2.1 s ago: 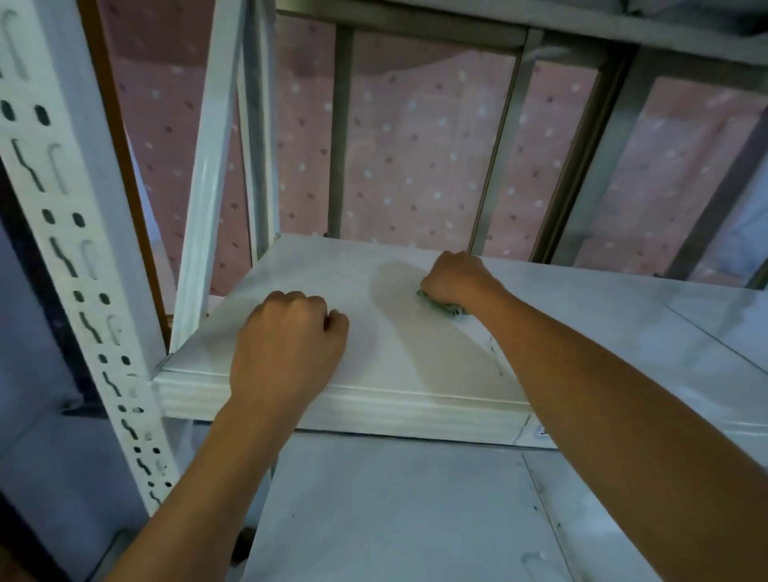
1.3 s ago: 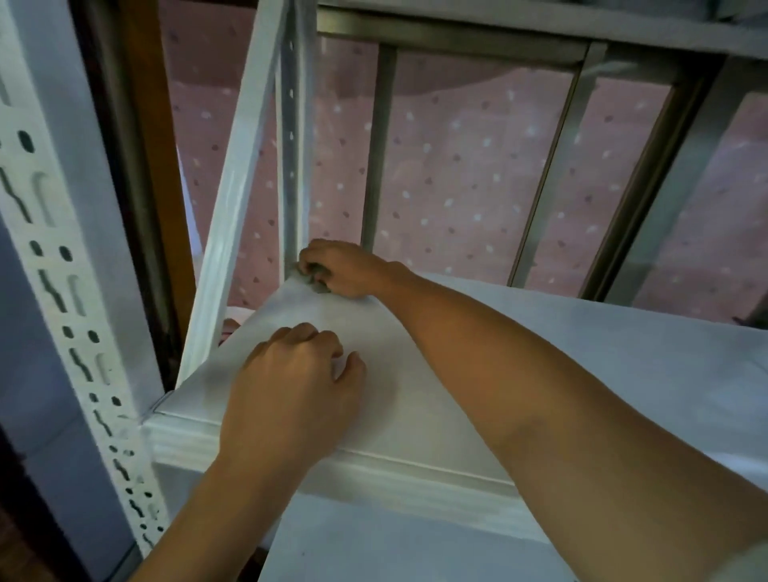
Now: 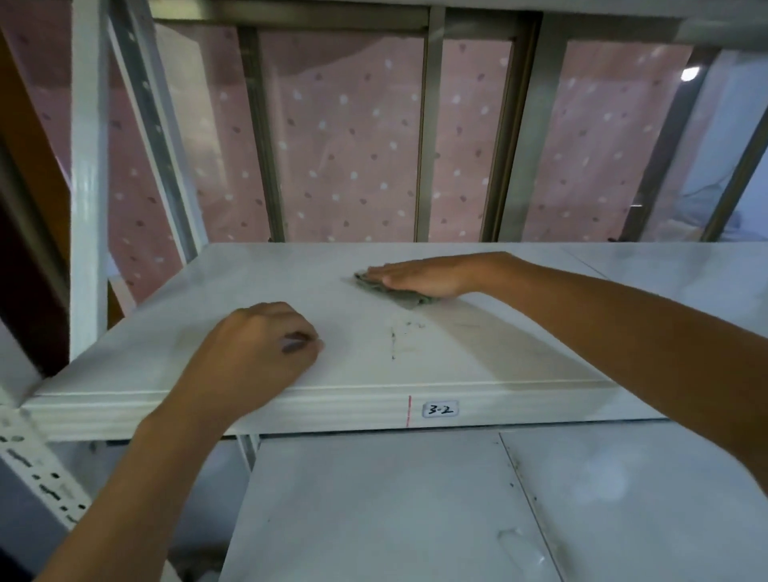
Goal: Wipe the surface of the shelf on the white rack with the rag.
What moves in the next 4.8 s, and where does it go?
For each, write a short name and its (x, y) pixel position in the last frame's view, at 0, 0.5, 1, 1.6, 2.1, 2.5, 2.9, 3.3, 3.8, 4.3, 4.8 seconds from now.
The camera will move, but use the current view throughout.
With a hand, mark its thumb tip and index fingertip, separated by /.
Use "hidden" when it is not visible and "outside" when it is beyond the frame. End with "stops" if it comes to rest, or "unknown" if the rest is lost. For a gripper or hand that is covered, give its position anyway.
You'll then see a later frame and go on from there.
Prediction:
green rag: hidden (471, 265) (456, 339) (633, 336) (395, 335) (221, 375) outside (231, 482) (697, 352) (765, 324) outside
left hand: (316, 337)/(311, 342) (318, 335)/(315, 341) (310, 336)/(309, 349) (309, 337)/(300, 357) (268, 303)/(285, 312) outside/(24, 334) (3, 336)/outside (229, 337)/(215, 391) (566, 347)/(561, 334) outside/(766, 390) outside

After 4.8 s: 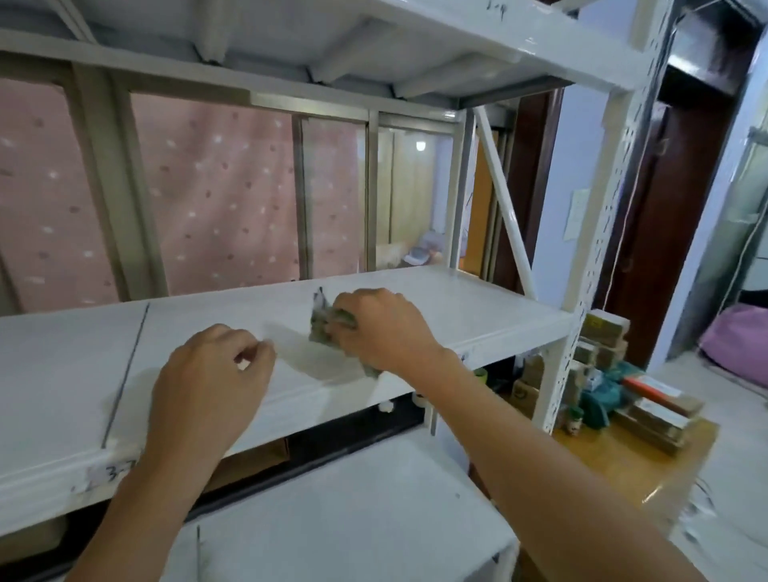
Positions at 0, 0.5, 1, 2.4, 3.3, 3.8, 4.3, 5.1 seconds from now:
green rag: (328, 324) (553, 327) hidden (433, 302) (484, 292) (386, 319) (459, 296) (393, 282)
left hand: (261, 346)/(259, 371) (311, 342)/(313, 353) (309, 338)/(311, 345) (400, 329)/(399, 320) (392, 313)/(389, 321) (384, 319)/(384, 325) (401, 335)/(410, 338) (407, 324)/(406, 330)
right hand: (324, 323)/(338, 321) (535, 296)/(545, 297) (428, 304)/(429, 297) (427, 288)/(426, 279) (471, 275)/(475, 268) (380, 301)/(378, 293) (444, 278)/(445, 277) (381, 266)/(382, 259)

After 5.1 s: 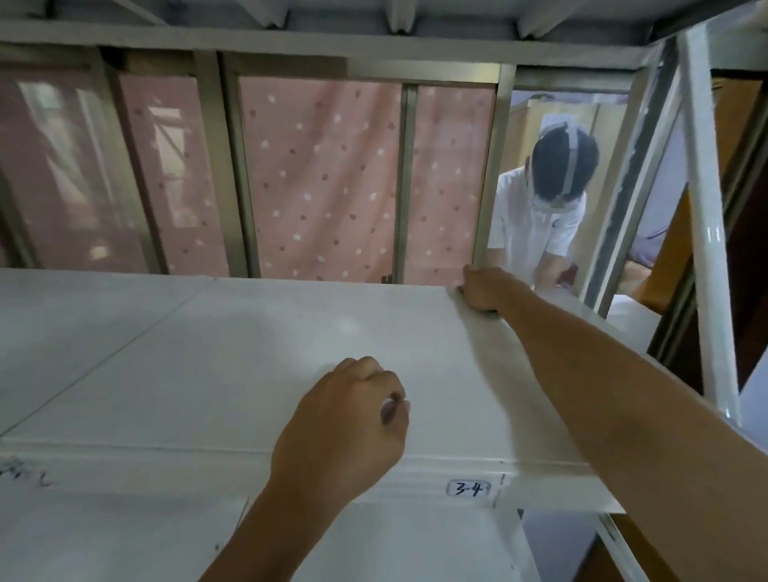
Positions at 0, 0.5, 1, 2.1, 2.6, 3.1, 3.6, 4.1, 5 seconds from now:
green rag: (478, 307) (347, 338) hidden (323, 290) (128, 344) (188, 364) (139, 366) hidden hidden
left hand: (404, 394)/(403, 402) (365, 380)/(363, 393) (372, 385)/(361, 413) (60, 357)/(46, 380) (22, 345)/(30, 367) (38, 363)/(51, 375) outside outside outside
right hand: (463, 283)/(472, 273) (350, 336)/(359, 326) (556, 293)/(562, 289) (304, 275)/(327, 268) (125, 333)/(142, 329) (177, 339)/(196, 334) (132, 348)/(160, 337) (14, 368)/(35, 354) outside

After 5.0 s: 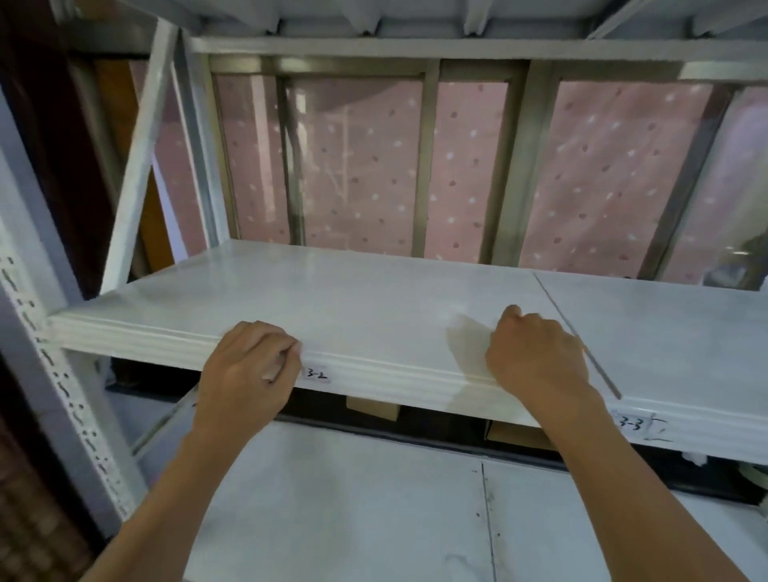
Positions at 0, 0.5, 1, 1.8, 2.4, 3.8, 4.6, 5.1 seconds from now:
green rag: hidden hidden (126, 337) (545, 324) hidden (512, 290) hidden hidden
left hand: (289, 339)/(286, 346) (41, 344)/(54, 339) (66, 308)/(64, 310) (267, 289)/(246, 326) (122, 322)/(124, 332) (278, 296)/(261, 317) (130, 256)/(145, 272) (71, 224)/(103, 239)
right hand: (512, 333)/(512, 332) (209, 296)/(223, 281) (92, 301)/(101, 286) (540, 302)/(564, 301) (257, 271)/(265, 250) (504, 270)/(523, 267) (133, 268)/(140, 265) unknown

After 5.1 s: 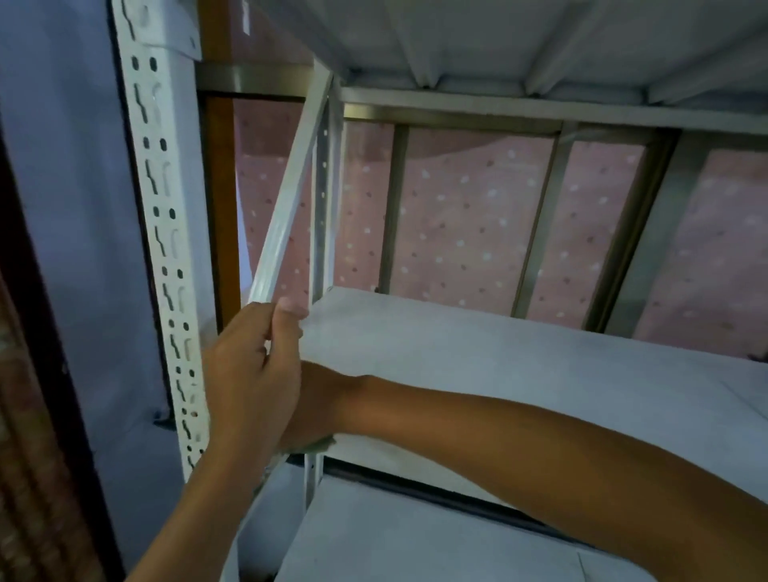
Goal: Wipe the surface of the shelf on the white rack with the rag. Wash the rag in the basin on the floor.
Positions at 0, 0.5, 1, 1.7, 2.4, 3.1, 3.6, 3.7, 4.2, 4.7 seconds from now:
green rag: hidden (481, 377) (744, 416) outside outside outside outside outside outside outside
left hand: (286, 301)/(306, 316) (436, 372)/(435, 372) (547, 420)/(533, 428) (566, 425)/(550, 433) outside outside outside outside outside outside

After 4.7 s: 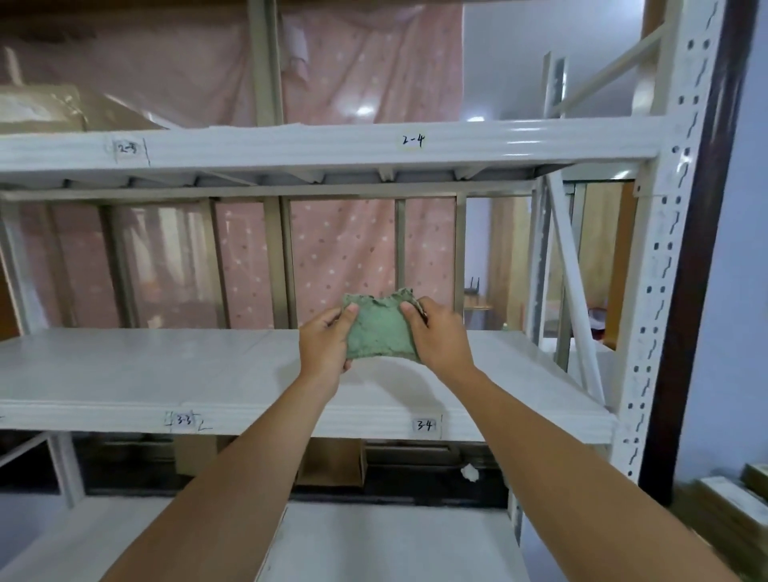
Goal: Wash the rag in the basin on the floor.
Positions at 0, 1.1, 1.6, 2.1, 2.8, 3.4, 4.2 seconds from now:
green rag: (380, 326) (618, 423) outside outside outside outside outside
left hand: (357, 302)/(360, 315) (583, 380)/(582, 397) outside outside outside outside outside
right hand: (406, 301)/(419, 323) (659, 401)/(669, 430) outside outside outside outside outside

